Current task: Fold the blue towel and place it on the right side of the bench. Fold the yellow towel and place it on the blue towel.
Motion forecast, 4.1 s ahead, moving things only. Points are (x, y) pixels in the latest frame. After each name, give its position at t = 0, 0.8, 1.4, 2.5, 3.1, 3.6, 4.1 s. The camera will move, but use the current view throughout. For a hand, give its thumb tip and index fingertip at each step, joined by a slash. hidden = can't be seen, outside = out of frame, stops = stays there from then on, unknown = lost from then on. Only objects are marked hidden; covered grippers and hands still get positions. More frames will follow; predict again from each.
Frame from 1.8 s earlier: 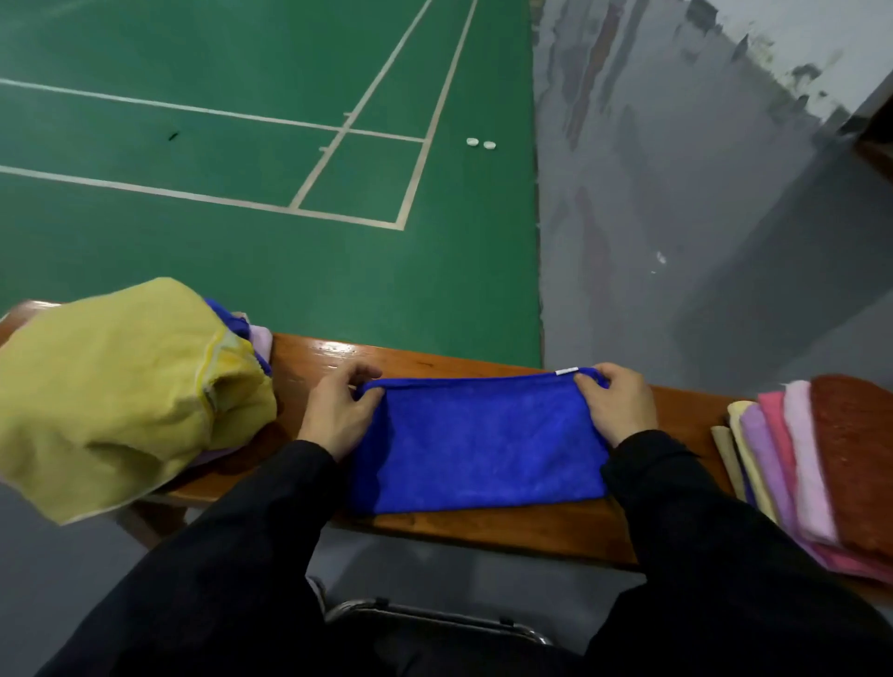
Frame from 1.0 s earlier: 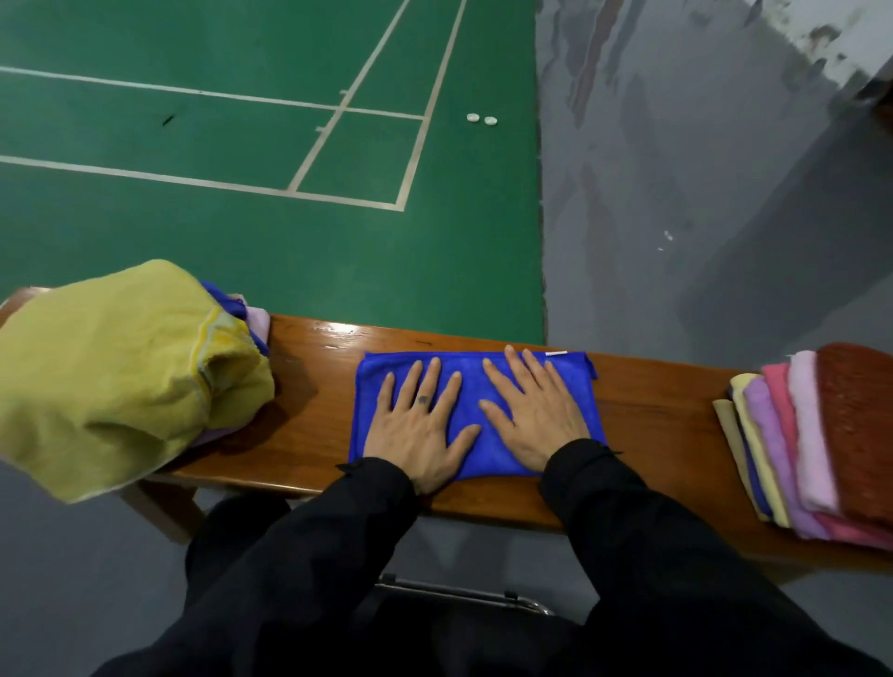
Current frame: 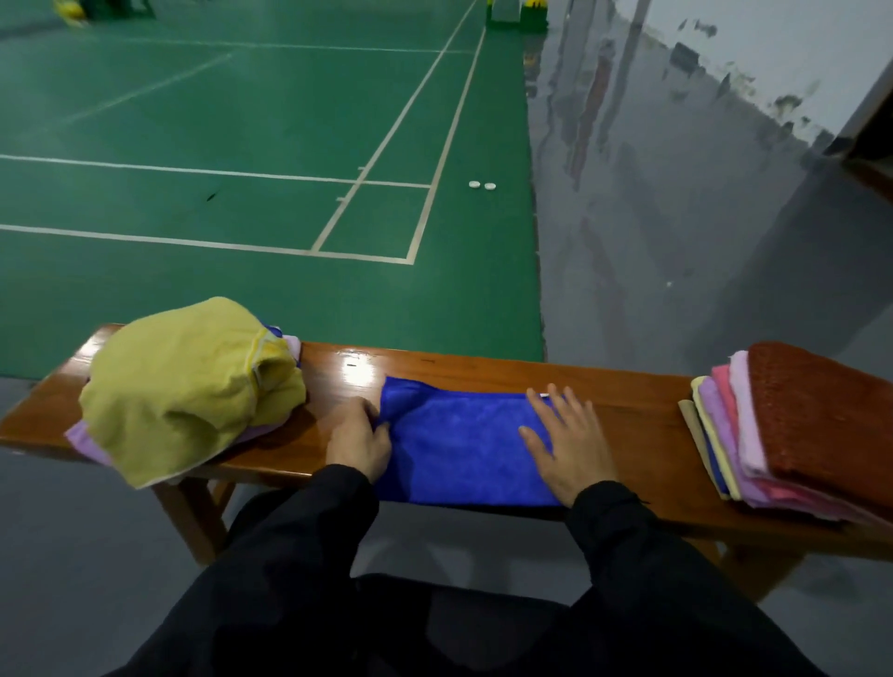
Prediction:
blue towel: (472, 447) (559, 432) (552, 440) (686, 450) (629, 515) stops
left hand: (386, 424)/(376, 421) (580, 431)/(565, 392) (520, 437)/(483, 426) (572, 433)/(576, 425) (264, 387)/(219, 356) (279, 362)/(239, 361) (239, 317)/(211, 346)
right hand: (527, 424)/(532, 389) (594, 413)/(617, 384) (563, 448)/(566, 430) (586, 426)/(580, 421) (366, 406)/(366, 412) (399, 402)/(393, 403) (407, 404)/(399, 405)

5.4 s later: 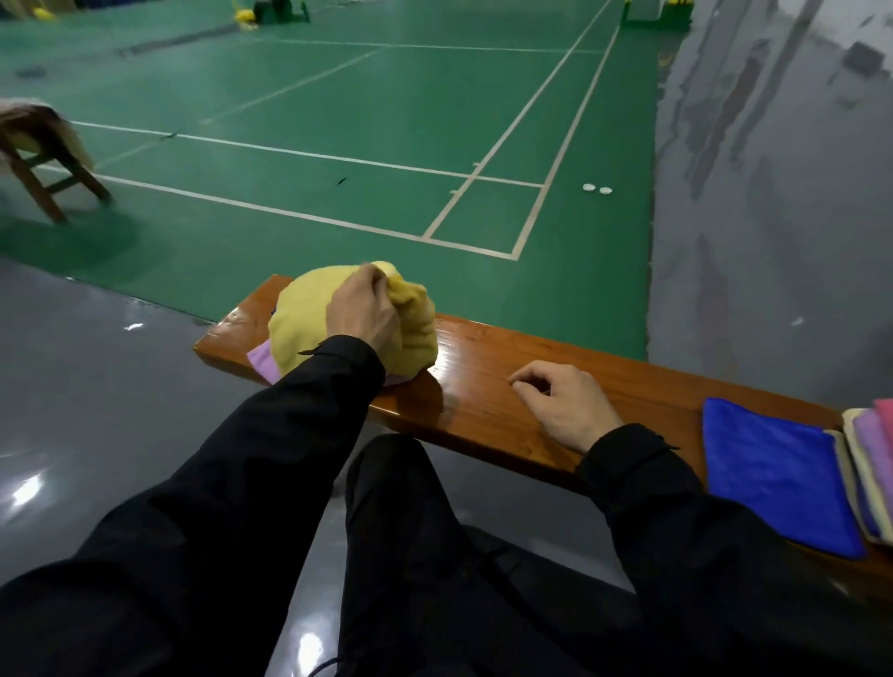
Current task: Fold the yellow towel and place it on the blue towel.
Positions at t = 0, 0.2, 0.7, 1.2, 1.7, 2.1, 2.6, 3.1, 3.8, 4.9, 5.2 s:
yellow towel with white trim: (349, 318) (388, 251) (532, 337) (566, 344) (621, 348) (613, 354) (606, 362) (580, 363) (603, 443) (648, 337) (647, 311)
left hand: (378, 277)/(376, 287) (316, 136)/(337, 152) (508, 218)/(509, 234) (544, 273)/(555, 285) (607, 299)/(602, 299) (593, 267)/(608, 294) (665, 213)/(686, 231) (597, 276)/(614, 286) (620, 274)/(668, 297) (550, 231)/(548, 240) (517, 195)/(515, 231)
right hand: (517, 381)/(509, 382) (505, 350)/(499, 340) (625, 263)/(617, 243) (679, 303)/(670, 298) (665, 267)/(640, 280) (740, 313)/(734, 313) (603, 389)/(592, 361) (626, 315)/(608, 318) (697, 344)/(631, 348) (845, 215)/(842, 224) outside/(866, 209)

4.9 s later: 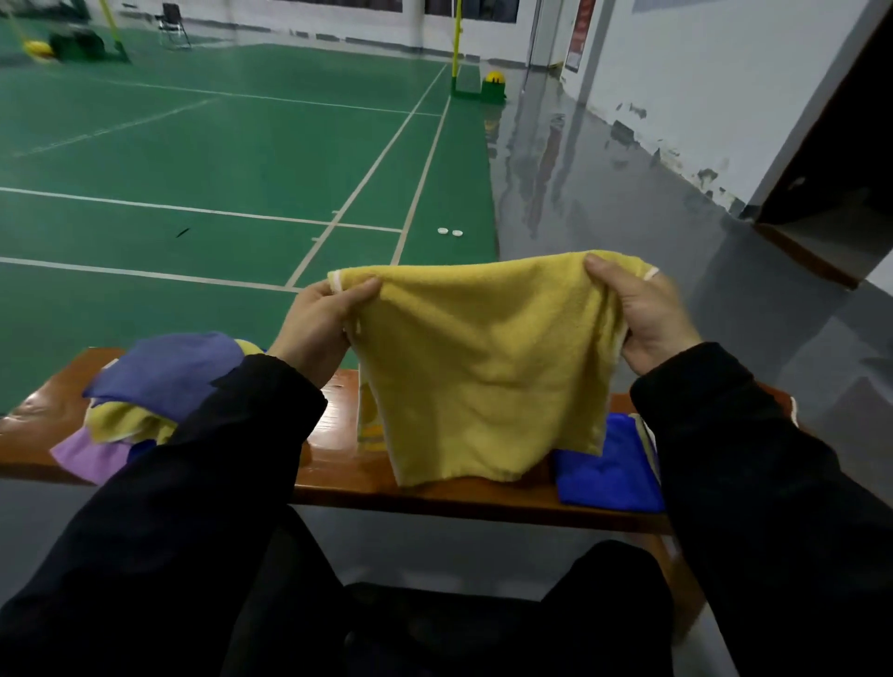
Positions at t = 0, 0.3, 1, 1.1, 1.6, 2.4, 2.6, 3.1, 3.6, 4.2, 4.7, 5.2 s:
yellow towel with white trim: (486, 363) (481, 340) (486, 366) (490, 358) (514, 310) (445, 440) (447, 440) (445, 421) (445, 428) (445, 428) (443, 439) (444, 438)
left hand: (381, 282)/(383, 289) (346, 252)/(349, 284) (348, 251)/(349, 284) (344, 245)/(346, 274) (362, 261)/(352, 196) (408, 452)/(392, 417) (413, 436)/(396, 404) (415, 464)/(407, 448) (379, 467)/(370, 468) (367, 443)/(362, 444) (375, 493)/(364, 469) (359, 477)/(363, 456)
right hand: (586, 258)/(587, 264) (609, 240)/(598, 252) (630, 266)/(628, 266) (635, 267)/(633, 260) (681, 235)/(685, 197) (496, 458)/(499, 432) (496, 442)/(501, 415) (488, 468)/(485, 447) (507, 476)/(506, 469) (510, 458)/(509, 453) (509, 486)/(505, 481) (512, 417)/(507, 408)

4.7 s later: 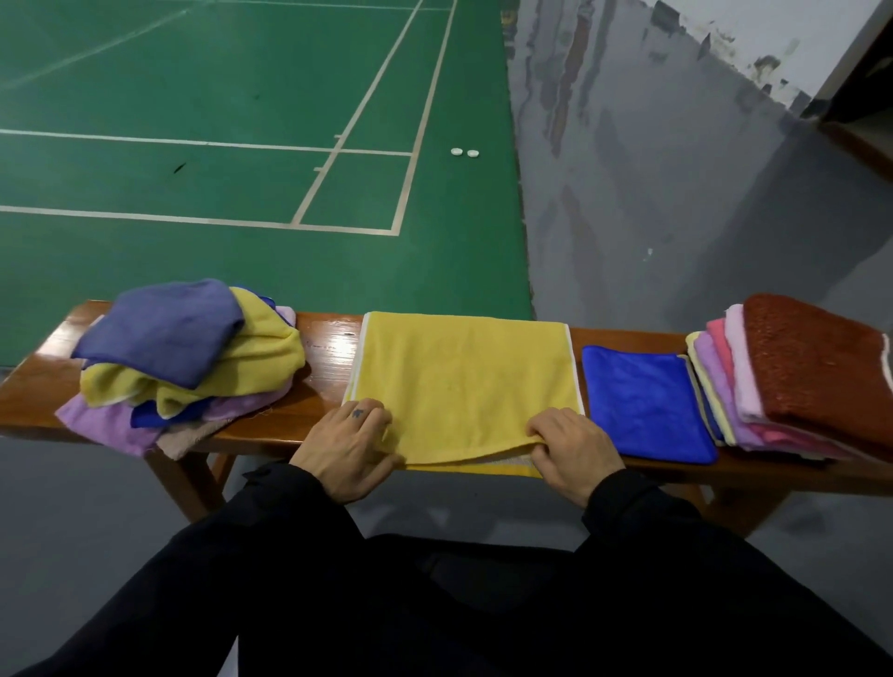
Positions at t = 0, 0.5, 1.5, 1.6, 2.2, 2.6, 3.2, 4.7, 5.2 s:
yellow towel with white trim: (466, 391) (467, 391) (463, 398) (462, 398) (464, 394) (465, 373) (485, 347) (466, 400) (463, 411)
left hand: (395, 450)/(381, 425) (376, 433)/(379, 410) (368, 475)/(376, 451) (381, 460)/(375, 438) (392, 348)/(380, 357) (349, 333)/(360, 326) (311, 277)/(317, 275) (373, 398)/(387, 380) (377, 451)/(386, 437)
right hand: (540, 440)/(536, 434) (544, 366)/(538, 357) (536, 486)/(539, 472) (527, 477)/(535, 464) (546, 369)/(565, 379) (591, 359)/(582, 312) (628, 278)/(628, 276) (535, 405)/(538, 404) (524, 473)/(536, 459)

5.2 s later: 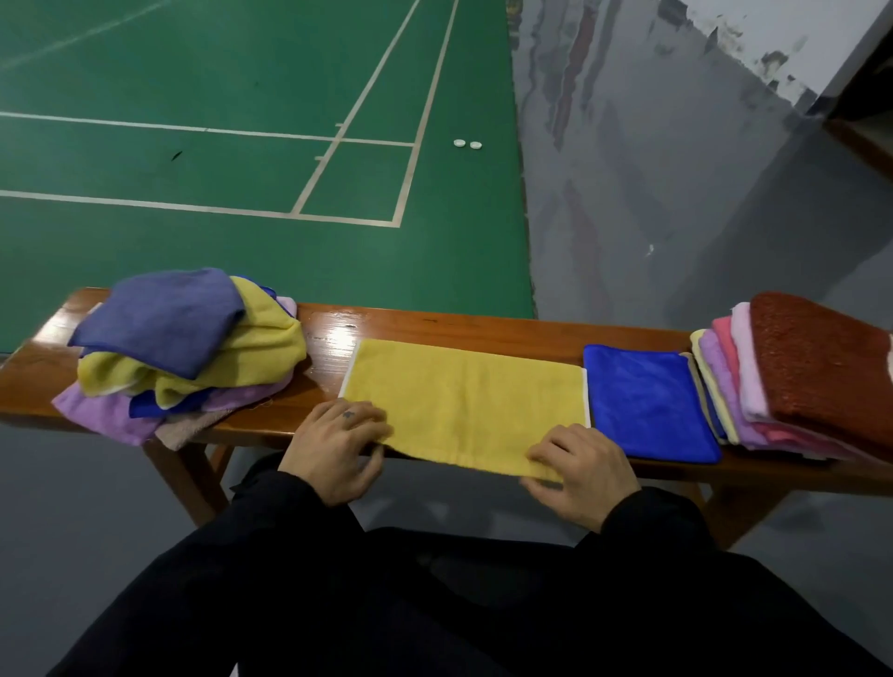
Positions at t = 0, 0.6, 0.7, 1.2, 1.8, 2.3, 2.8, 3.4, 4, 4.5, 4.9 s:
yellow towel with white trim: (466, 406) (466, 404) (467, 406) (463, 405) (495, 400) (516, 404) (501, 400) (500, 399) (498, 399) (505, 398) (495, 406)
left hand: (378, 444)/(388, 431) (452, 402)/(432, 360) (452, 402)/(430, 360) (373, 373)/(351, 370) (505, 362)/(500, 316) (501, 378)/(499, 361) (478, 453)/(459, 414) (479, 449)/(469, 434) (467, 450)/(464, 427) (454, 388)/(455, 378) (433, 421)/(433, 381)
right hand: (526, 469)/(538, 456) (484, 408)/(495, 366) (486, 409)/(495, 367) (510, 383)/(513, 353) (598, 398)/(603, 368) (604, 406)/(608, 378) (520, 453)/(520, 426) (535, 436)/(525, 423) (508, 452)/(512, 424) (537, 351)/(517, 339) (482, 460)/(486, 434)

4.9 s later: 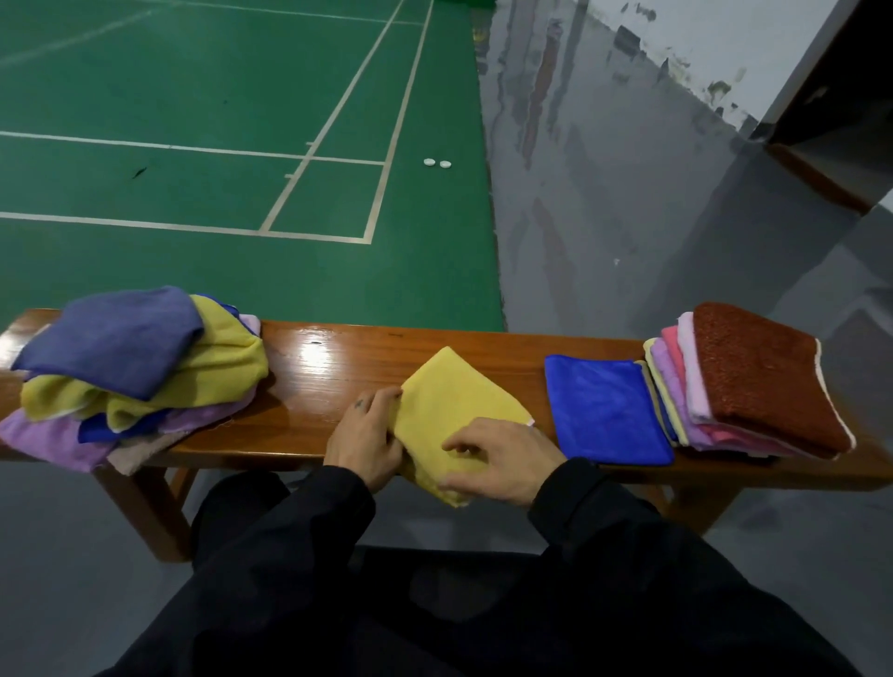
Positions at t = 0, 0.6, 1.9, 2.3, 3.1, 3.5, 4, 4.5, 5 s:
yellow towel with white trim: (456, 417) (464, 414) (454, 369) (454, 371) (458, 374) (453, 382) (401, 392) (460, 371) (464, 380)
left hand: (397, 435)/(397, 396) (430, 419)/(433, 375) (387, 408)/(382, 392) (367, 395)/(368, 387) (397, 380)/(365, 351) (374, 383)/(335, 384) (317, 382)/(304, 378) (499, 370)/(483, 350) (450, 379)/(398, 374)
right hand: (443, 472)/(448, 446) (500, 380)/(509, 379) (503, 409)/(498, 387) (524, 390)/(520, 377) (450, 409)/(459, 368) (445, 413)/(456, 376) (457, 414)/(464, 378) (552, 388)/(562, 356) (491, 410)/(483, 388)

